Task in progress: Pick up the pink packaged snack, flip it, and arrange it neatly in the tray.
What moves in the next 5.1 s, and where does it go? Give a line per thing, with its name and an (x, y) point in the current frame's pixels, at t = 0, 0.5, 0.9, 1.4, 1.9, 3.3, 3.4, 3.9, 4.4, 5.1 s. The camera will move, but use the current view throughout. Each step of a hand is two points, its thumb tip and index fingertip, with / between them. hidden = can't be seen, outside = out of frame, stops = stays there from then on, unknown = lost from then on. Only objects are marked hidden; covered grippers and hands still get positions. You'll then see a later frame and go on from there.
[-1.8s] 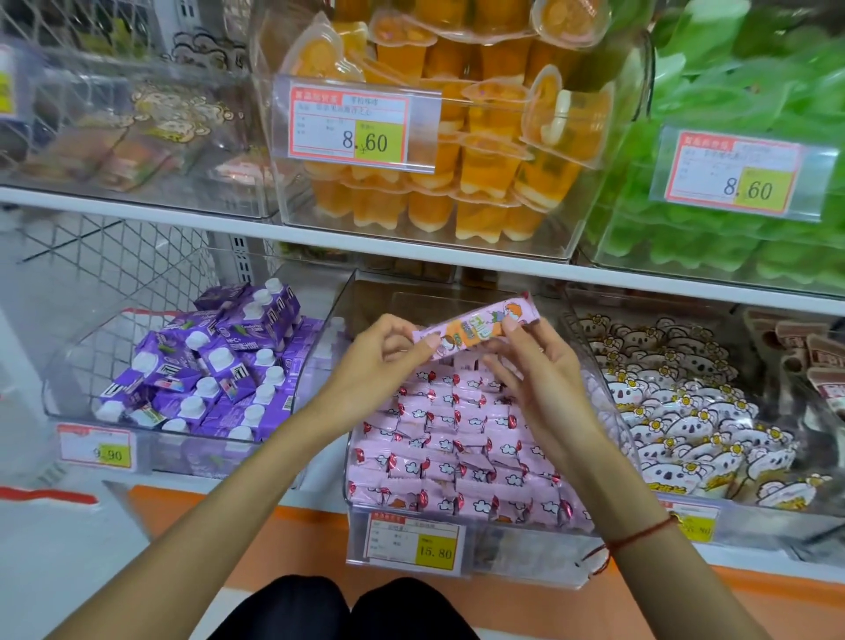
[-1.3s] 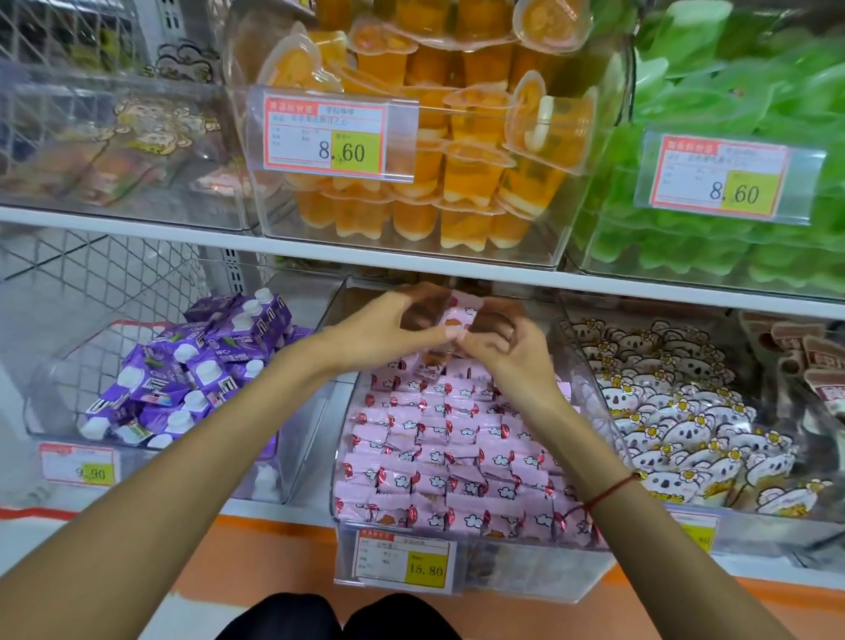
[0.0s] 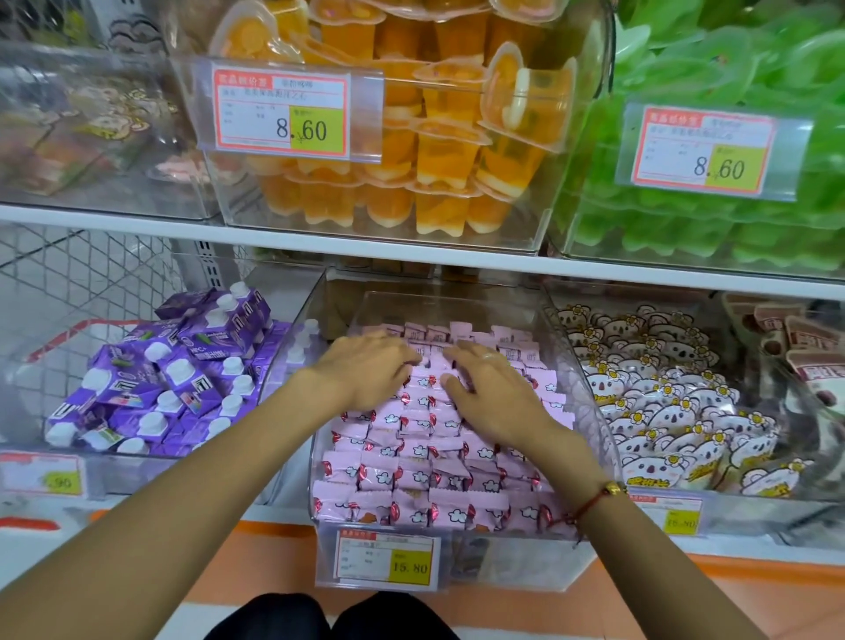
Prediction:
pink wrapped snack bar: hidden hidden hidden (420, 334) (425, 325) (441, 308) (431, 316) (408, 352) hidden hidden
left hand: (413, 358)/(422, 352) (405, 372)/(398, 356) (418, 375)/(397, 346) (407, 369)/(394, 338) (409, 351)/(404, 310) (379, 364)/(396, 331) (388, 367)/(394, 335) (382, 365)/(393, 345) (398, 370)/(411, 352) (429, 383)/(419, 353)
right hand: (441, 372)/(442, 347) (414, 381)/(410, 363) (409, 355)/(412, 340) (438, 305)/(436, 304) (473, 308)/(466, 309) (437, 311)/(466, 293) (433, 324)/(464, 292) (413, 354)/(402, 331) (454, 337)/(439, 327) (438, 340)/(436, 343)

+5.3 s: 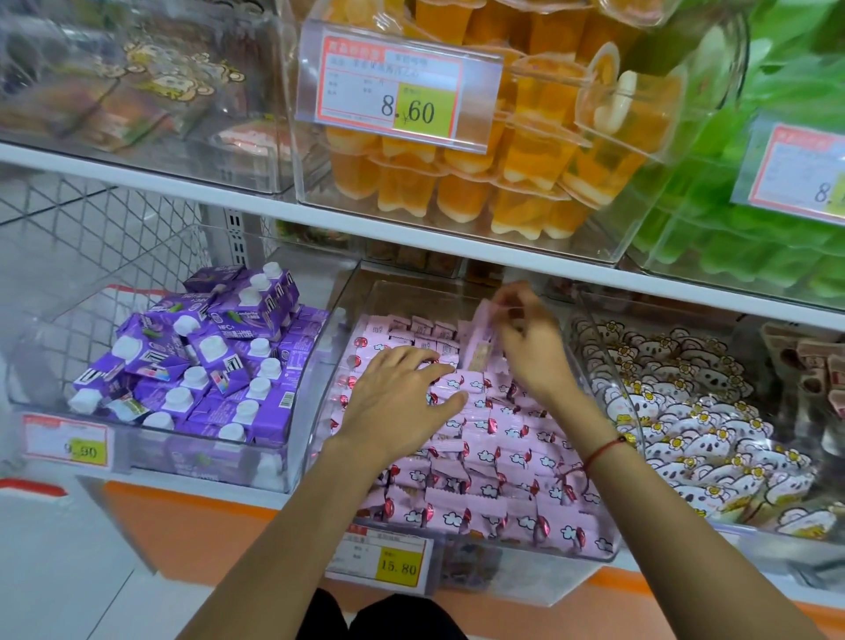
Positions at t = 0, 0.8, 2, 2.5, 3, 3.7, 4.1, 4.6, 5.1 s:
pink wrapped snack bar: (478, 338) (487, 346) (513, 325) (494, 332) hidden hidden hidden hidden hidden
pink wrapped snack bar: hidden hidden hidden hidden hidden (495, 348) (501, 353) (548, 353) (495, 350)
left hand: (467, 386)/(452, 355) (469, 374)/(485, 324) (446, 356)/(460, 340) (445, 357)/(452, 345) (445, 359)/(456, 343) (488, 386)/(500, 366) (486, 391)/(497, 373) (493, 341)/(481, 315) (479, 324)/(475, 343)
right hand: (497, 309)/(493, 306) (549, 330)/(543, 323) (523, 321)/(536, 301) (496, 338)/(508, 299) (481, 363)/(462, 355) (499, 362)/(493, 355) (511, 332)/(510, 335) (611, 328)/(609, 331) (540, 350)/(562, 303)

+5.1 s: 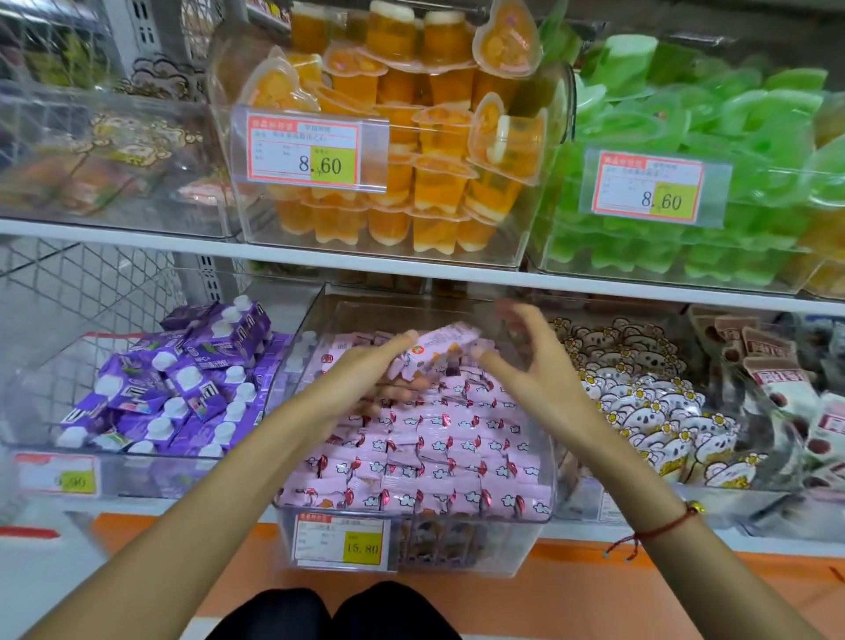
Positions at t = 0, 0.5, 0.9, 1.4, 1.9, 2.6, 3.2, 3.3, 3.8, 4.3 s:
pink wrapped snack bar: (436, 351) (462, 350) (496, 326) (457, 358) hidden hidden hidden hidden hidden hidden
pink wrapped snack bar: hidden hidden hidden hidden hidden hidden (488, 339) (503, 335) (445, 341) (475, 353)
left hand: (418, 329)/(420, 347) (450, 342)/(456, 341) (430, 360)/(447, 346) (428, 368)/(434, 357) (442, 373)/(451, 351) (462, 393)/(467, 375) (460, 392)/(468, 372) (459, 375)/(457, 344) (428, 326)/(430, 349) (429, 330)/(445, 363)
right hand: (471, 346)/(489, 304) (454, 356)/(457, 340) (493, 321)/(512, 326) (466, 354)/(461, 336) (463, 367)/(443, 371) (461, 365)/(466, 362) (515, 304)/(508, 316) (543, 299)/(531, 318) (512, 314)/(491, 318) (470, 369)/(473, 326)

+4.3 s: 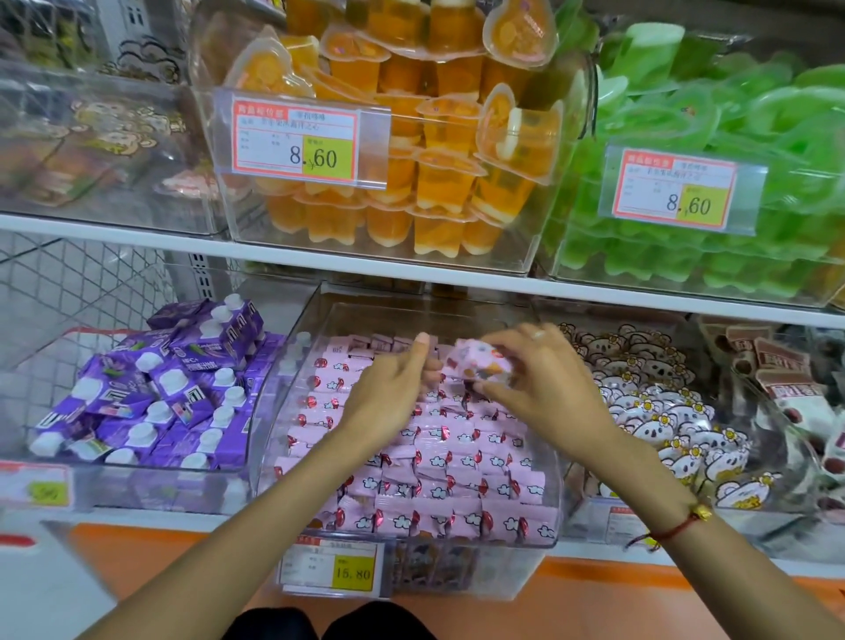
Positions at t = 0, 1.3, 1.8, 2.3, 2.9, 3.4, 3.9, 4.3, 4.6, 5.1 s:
pink wrapped snack bar: hidden hidden hidden (498, 355) (479, 351) (471, 357) (507, 339) hidden hidden hidden
left hand: (429, 337)/(445, 372) (453, 389)/(458, 363) (465, 393)/(488, 373) (466, 394)/(489, 381) (472, 365)/(473, 336) (455, 292)/(472, 363) (465, 388)/(468, 368) (465, 390)/(481, 358) (468, 388)/(492, 374) (295, 367)/(303, 362)
right hand: (472, 379)/(476, 333) (485, 377)/(462, 376) (485, 365)/(491, 350) (512, 314)/(512, 326) (531, 332)/(513, 346) (470, 368)/(462, 327) (494, 347)/(511, 321) (499, 372)/(484, 375) (519, 353)/(500, 349) (349, 349)/(346, 343)

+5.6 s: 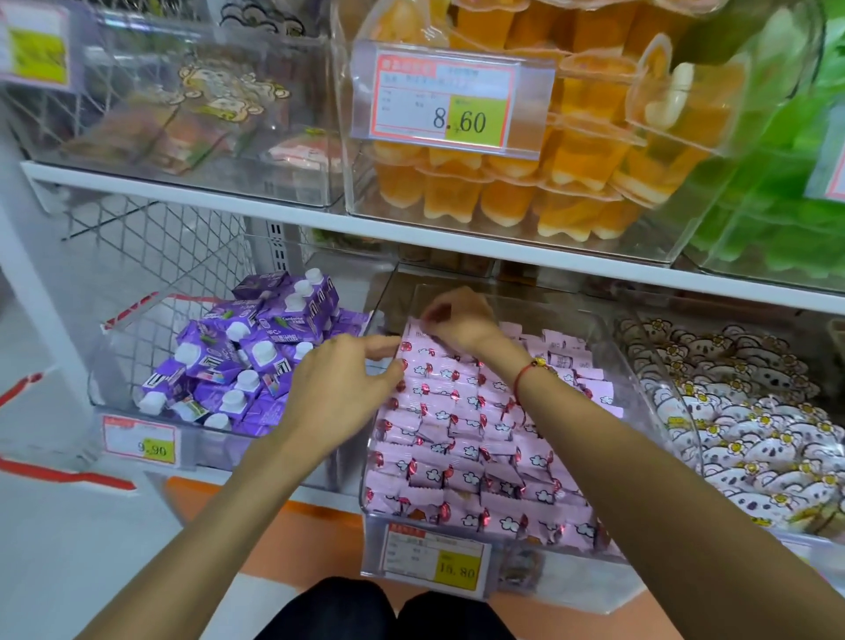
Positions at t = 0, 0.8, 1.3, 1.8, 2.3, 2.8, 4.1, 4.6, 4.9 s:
pink wrapped snack bar: (420, 330) (476, 319) (455, 336) (479, 293) hidden hidden hidden hidden hidden
pink wrapped snack bar: hidden hidden hidden hidden hidden hidden (446, 292) (479, 311) (485, 301)
left hand: (397, 355)/(407, 336) (460, 345)/(471, 289) (439, 281)/(442, 332) (403, 357)/(407, 325) (388, 356)/(395, 349) (446, 314)/(457, 304) (417, 256)/(419, 262) (458, 303)/(441, 288) (446, 311)/(425, 292)
right hand: (418, 321)/(420, 321) (523, 306)/(515, 302) (459, 346)/(460, 282) (473, 283)/(503, 272) (421, 328)/(428, 328) (479, 353)/(473, 339) (459, 307)/(482, 276) (532, 281)/(475, 318) (505, 299)/(509, 290)

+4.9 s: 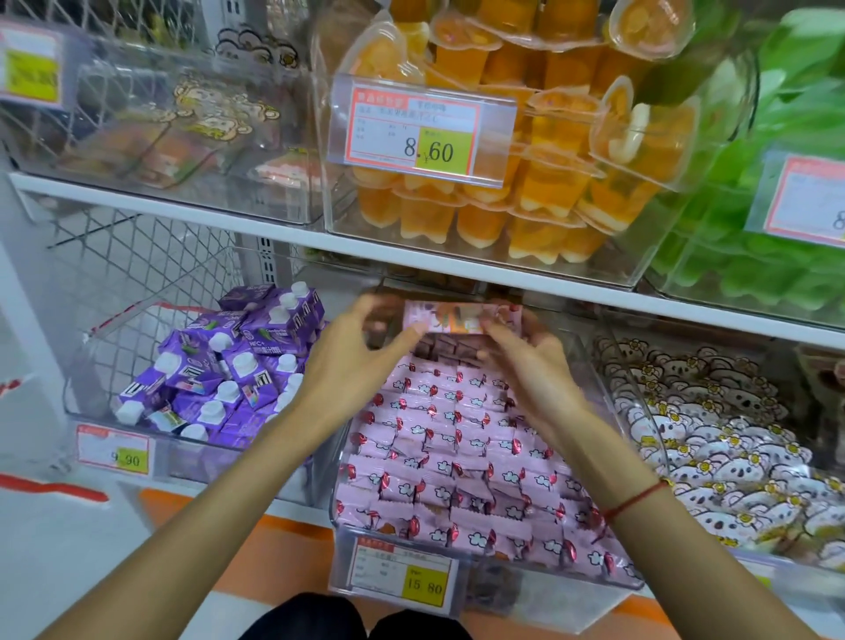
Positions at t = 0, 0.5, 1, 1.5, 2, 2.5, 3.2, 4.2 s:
pink wrapped snack bar: (462, 318) (440, 329) hidden hidden hidden hidden hidden hidden
pink wrapped snack bar: hidden hidden hidden hidden (449, 353) (464, 312) (483, 333) hidden
left hand: (423, 327)/(404, 308) (364, 376)/(369, 357) (385, 351)/(390, 328) (455, 355)/(453, 346) (446, 330)/(446, 337) (413, 286)/(424, 288) (455, 322)/(461, 329) (390, 351)/(402, 321)
right hand: (482, 317)/(487, 308) (443, 333)/(439, 308) (465, 348)/(454, 330) (476, 366)/(472, 364) (474, 367)/(470, 371) (453, 319)/(471, 295) (484, 330)/(475, 331) (484, 348)/(474, 330)

